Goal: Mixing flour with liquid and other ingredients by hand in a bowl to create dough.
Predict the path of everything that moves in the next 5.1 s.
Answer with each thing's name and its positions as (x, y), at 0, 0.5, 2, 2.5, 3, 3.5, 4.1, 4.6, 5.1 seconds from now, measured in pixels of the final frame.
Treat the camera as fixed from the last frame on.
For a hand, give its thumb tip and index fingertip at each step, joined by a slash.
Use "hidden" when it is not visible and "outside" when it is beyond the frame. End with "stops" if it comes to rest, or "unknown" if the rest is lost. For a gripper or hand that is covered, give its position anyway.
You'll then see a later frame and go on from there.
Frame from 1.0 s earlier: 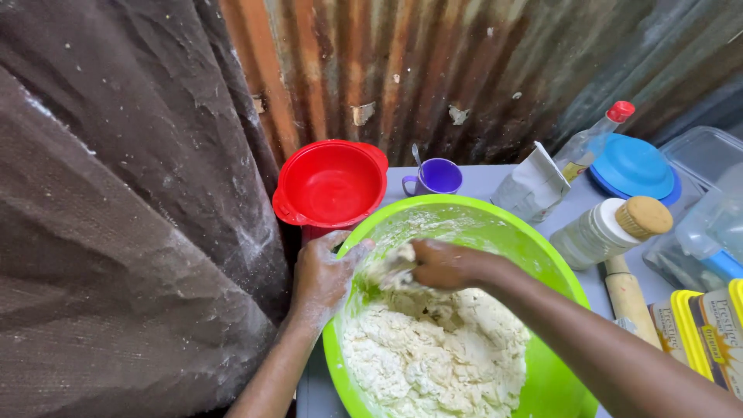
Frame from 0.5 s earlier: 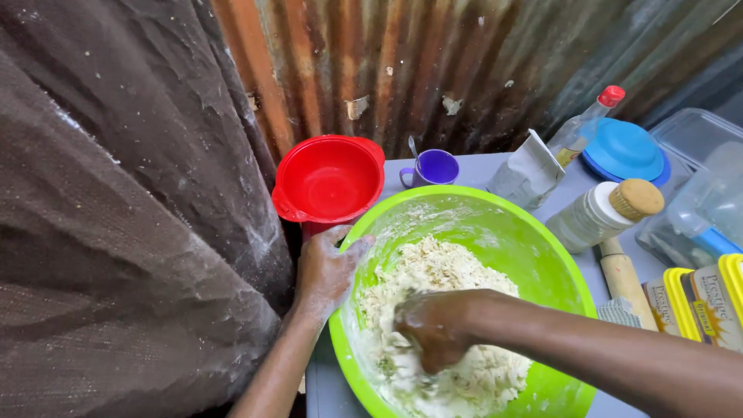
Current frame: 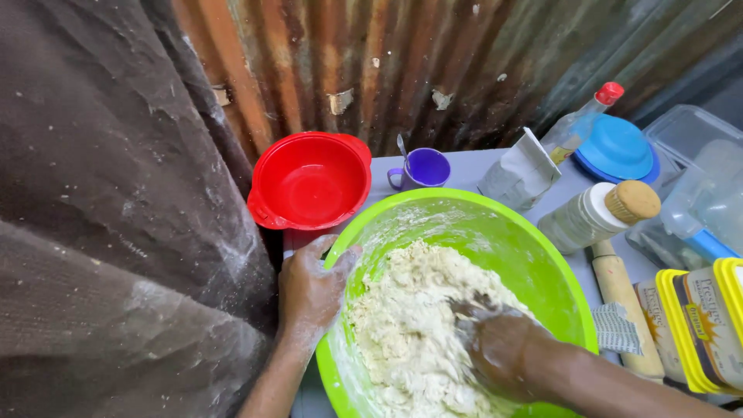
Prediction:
large green mixing bowl: (456, 316) (444, 333) (437, 350) (450, 349) (442, 353) (431, 340) (429, 325) (437, 337) (447, 333)
shaggy white dough: (430, 331) (432, 344) (430, 361) (429, 357) (428, 359) (418, 341) (417, 347) (425, 353) (411, 341)
left hand: (357, 243)/(345, 237) (326, 297)/(330, 279) (330, 390)/(308, 383) (330, 326)/(314, 304) (323, 336)/(311, 307) (319, 317)/(299, 310) (316, 284)/(307, 268) (324, 285)/(327, 279) (331, 272)/(329, 270)
right hand: (460, 357)/(479, 356) (508, 318)/(509, 320) (488, 300)/(472, 279) (413, 301)/(429, 287) (414, 351)/(422, 376) (502, 312)/(514, 309) (409, 307)/(412, 316) (444, 308)/(442, 306) (369, 264)/(379, 262)

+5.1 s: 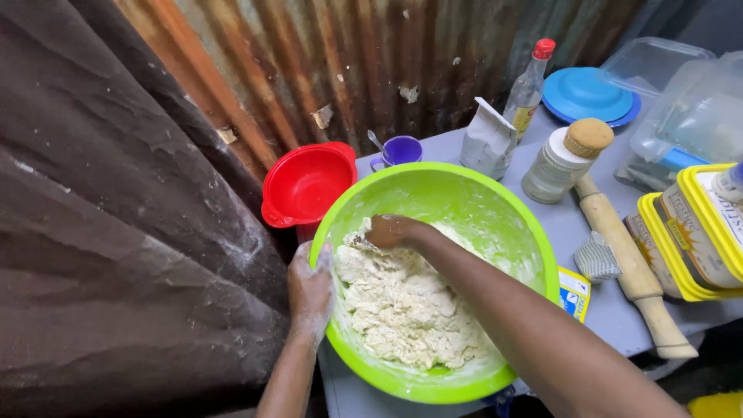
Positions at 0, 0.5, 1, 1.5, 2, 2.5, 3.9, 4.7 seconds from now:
large green mixing bowl: (434, 281) (427, 285) (424, 265) (427, 274) (426, 277) (423, 276) (424, 264) (425, 256)
shaggy white dough: (412, 298) (410, 303) (414, 297) (419, 289) (424, 293) (397, 282) (412, 281) (412, 274)
right hand: (362, 239)/(375, 239) (448, 307)/(465, 297) (454, 324)/(466, 326) (437, 248)/(436, 237) (457, 245)/(468, 249) (402, 269)/(414, 273) (402, 222)/(414, 217) (439, 262)/(437, 254)

